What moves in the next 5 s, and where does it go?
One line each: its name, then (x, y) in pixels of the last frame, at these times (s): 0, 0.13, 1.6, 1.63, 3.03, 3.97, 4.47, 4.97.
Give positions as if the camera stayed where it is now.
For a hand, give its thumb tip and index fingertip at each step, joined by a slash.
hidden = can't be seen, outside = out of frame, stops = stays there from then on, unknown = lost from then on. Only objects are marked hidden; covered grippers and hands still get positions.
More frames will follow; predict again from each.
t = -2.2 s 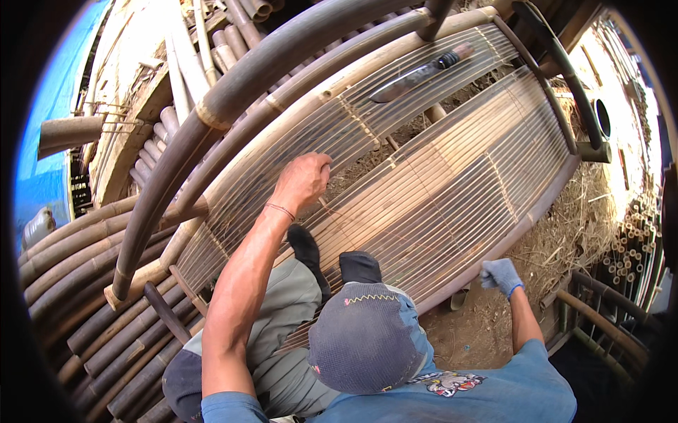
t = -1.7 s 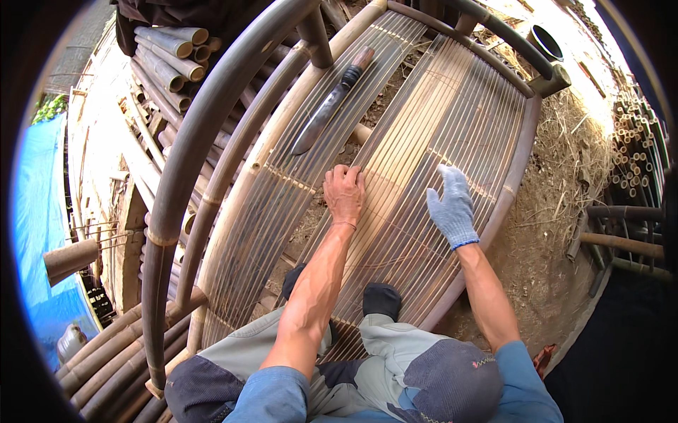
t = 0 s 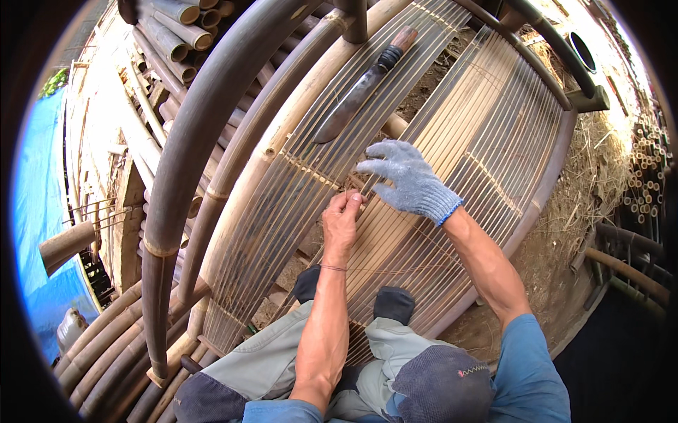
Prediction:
thin reddish binding cord: (359, 197) (365, 200) (423, 185) (422, 193) hidden hidden hidden hidden
thin reddish binding cord: hidden hidden hidden hidden hidden (486, 73) (507, 89) (515, 96)
left hand: (357, 195)/(360, 196) (358, 194)/(364, 195) (395, 213)/(359, 206) (395, 213)/(359, 207) (320, 20)/(277, 14) (439, 44)/(435, 6) (474, 85)/(471, 79) (454, 82)/(444, 68)
right hand: (373, 181)/(370, 171) (376, 198)/(373, 188) (442, 185)/(442, 193) (437, 212)/(438, 217) (555, 133)/(560, 119) (502, 71)/(507, 87) (528, 87)/(527, 95) (578, 129)/(576, 128)

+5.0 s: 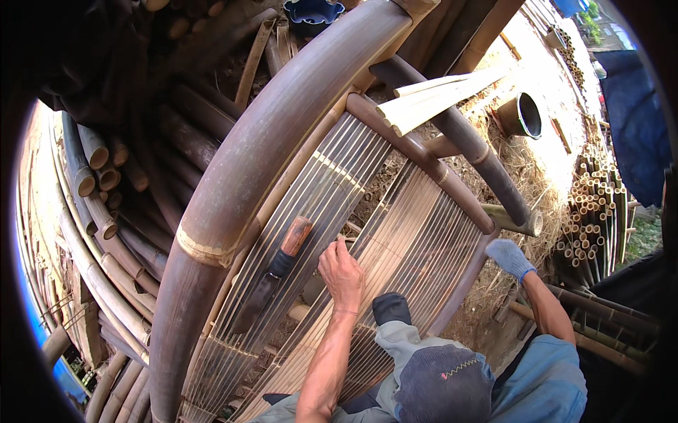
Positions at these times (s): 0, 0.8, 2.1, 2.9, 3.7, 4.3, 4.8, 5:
thin reddish binding cord: (418, 245) (353, 215) (347, 217) (453, 228) (442, 212) (481, 217) (484, 233) (406, 270)
left hand: (348, 253)/(339, 237) (347, 238)/(344, 240) (341, 229)/(340, 232) (340, 230)/(337, 235) (337, 207)/(344, 218) (453, 246)/(451, 237) (479, 289)/(468, 292) (477, 300)/(467, 299)
right hand: (490, 254)/(488, 251) (369, 186)/(372, 187) (354, 217)/(349, 210) (583, 212)/(578, 217) (558, 204)/(571, 178) (606, 173)/(614, 162) (506, 172)/(495, 183) (379, 254)/(386, 265)

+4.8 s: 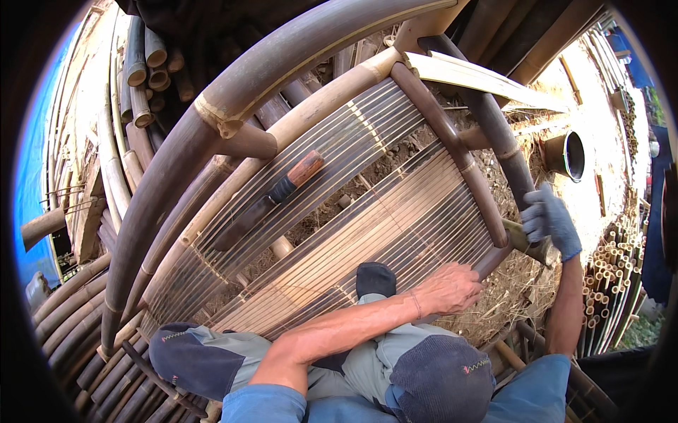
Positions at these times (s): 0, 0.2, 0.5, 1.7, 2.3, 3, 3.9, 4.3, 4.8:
machete with wooden handle: (268, 201) (268, 201) (268, 201) (267, 193) (255, 184) stops
thin reddish binding cord: (503, 243) (412, 249) (438, 170) (407, 199) hidden hidden (488, 193) (470, 150) (365, 181)
left hand: (478, 297)/(466, 296) (471, 307)/(462, 302) (389, 210)/(359, 188) (303, 188)/(297, 160) (286, 246)/(275, 242) (291, 253)/(280, 251) (348, 212)/(342, 199) (352, 185)/(355, 175) (364, 181)/(359, 191)
right hand: (542, 186)/(529, 198) (390, 218)/(395, 235) (492, 142)/(484, 163) (433, 167)/(434, 164) (405, 154)/(409, 153) (424, 127)/(424, 130) (568, 204)/(556, 211) (552, 139)/(549, 129) (375, 180)/(376, 180)

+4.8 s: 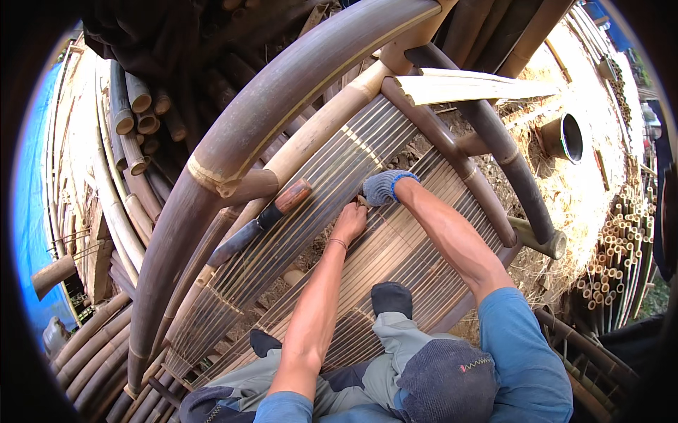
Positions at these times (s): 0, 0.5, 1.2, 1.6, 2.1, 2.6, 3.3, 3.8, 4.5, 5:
thin reddish binding cord: hidden hidden hidden hidden hidden hidden hidden hidden (302, 325) (282, 328)
thin reddish binding cord: (362, 202) (364, 213) (470, 227) (509, 205) (500, 249) (402, 240) (398, 237) (405, 228) hidden hidden
left hand: (362, 204)/(358, 214) (362, 218)/(362, 220) (364, 215)/(360, 218) (446, 214)/(444, 207) (472, 309)/(465, 307) (454, 304)/(455, 287) (365, 222)/(360, 226) (361, 230)/(349, 217) (289, 316)/(286, 315) (275, 323)/(270, 321)
right hand: (373, 201)/(373, 199) (378, 220)/(369, 200) (577, 238)/(577, 232) (602, 199)/(627, 178) (538, 201)/(540, 189) (388, 214)/(393, 229) (419, 247)/(423, 247) (434, 228)/(442, 241) (467, 297)/(478, 285) (300, 324)/(310, 319)

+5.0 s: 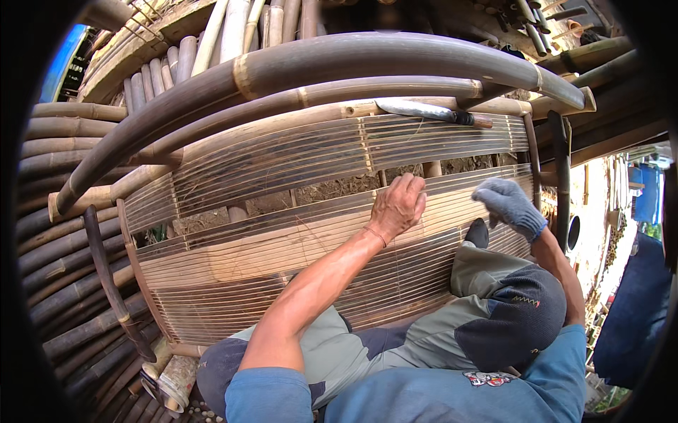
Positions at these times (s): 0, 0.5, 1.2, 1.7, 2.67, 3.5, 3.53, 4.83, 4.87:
thin reddish binding cord: (426, 201) (378, 176) (371, 195) (375, 192) (397, 168) (396, 213) (400, 214) hidden hidden
left hand: (420, 193)/(418, 188) (365, 169)/(380, 172) (367, 192)/(359, 199) (372, 191)/(365, 193) (376, 200)/(369, 204) (350, 217)/(354, 204) (339, 224)/(345, 211) (289, 202)/(291, 202) (291, 203)/(293, 203)
right hand: (480, 192)/(477, 198) (391, 197)/(387, 169) (377, 195)/(380, 197) (391, 182)/(381, 178) (426, 154)/(426, 168) (430, 204)/(426, 216) (447, 199)/(442, 211) (375, 177)/(383, 179) (368, 180)/(375, 182)

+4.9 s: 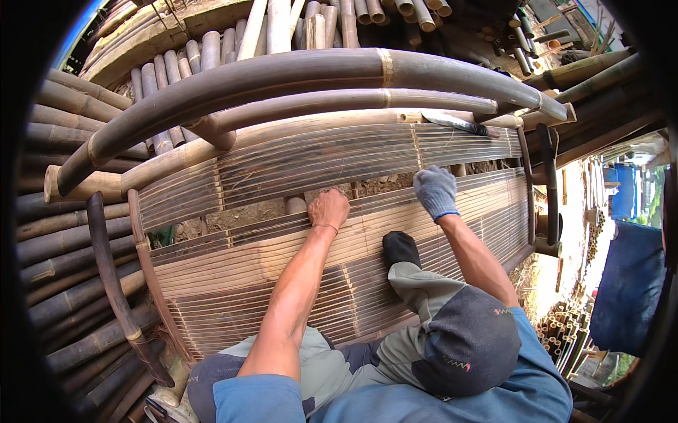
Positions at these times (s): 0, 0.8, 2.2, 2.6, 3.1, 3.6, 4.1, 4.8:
thin reddish binding cord: (355, 199) (358, 198) (390, 182) (378, 201) (374, 219) (374, 227) (377, 219) hidden
left hand: (343, 198)/(340, 199) (345, 203)/(343, 206) (355, 223)/(342, 206) (357, 228)/(346, 212) (361, 234)/(348, 211) (354, 223)/(342, 199) (378, 193)/(375, 196) (250, 252)/(260, 239)
right hand: (417, 176)/(421, 179) (370, 203)/(370, 190) (438, 149)/(435, 170) (391, 191)/(399, 205) (390, 226)/(390, 227) (389, 233)/(398, 251) (387, 246)/(387, 250) (490, 245)/(489, 252)

